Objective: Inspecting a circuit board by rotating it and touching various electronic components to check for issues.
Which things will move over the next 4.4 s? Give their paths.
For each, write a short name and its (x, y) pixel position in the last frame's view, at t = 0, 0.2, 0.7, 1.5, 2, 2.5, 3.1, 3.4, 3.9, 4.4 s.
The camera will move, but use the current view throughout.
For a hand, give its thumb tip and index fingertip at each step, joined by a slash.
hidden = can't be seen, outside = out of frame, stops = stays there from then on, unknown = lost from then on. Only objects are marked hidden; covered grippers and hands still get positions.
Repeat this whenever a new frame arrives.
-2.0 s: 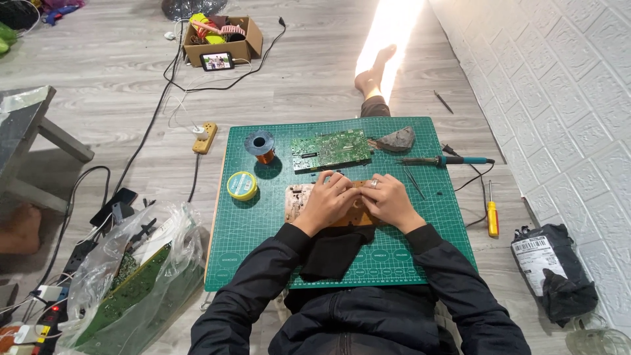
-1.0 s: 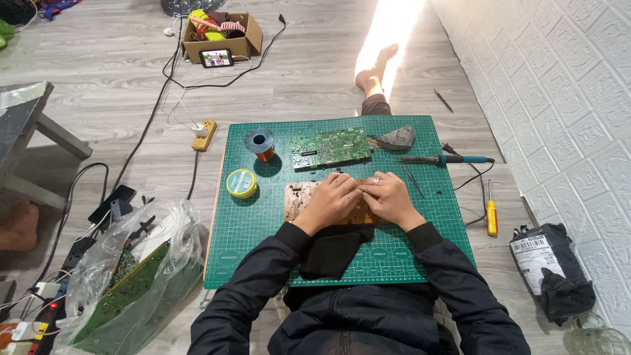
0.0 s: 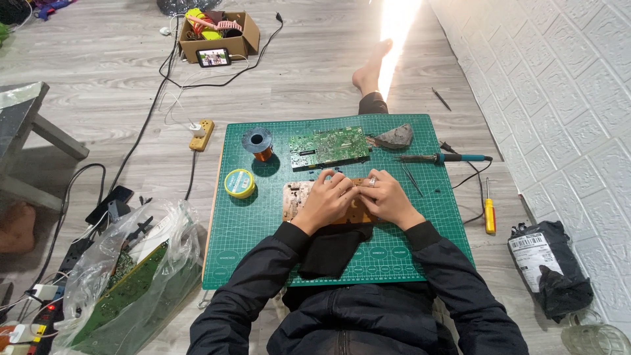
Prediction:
left hand: (357, 188)/(353, 192) (356, 186)/(353, 191) (357, 187)/(353, 191) (357, 190)/(359, 189) (357, 190)/(365, 186) (352, 191)/(366, 182) stops

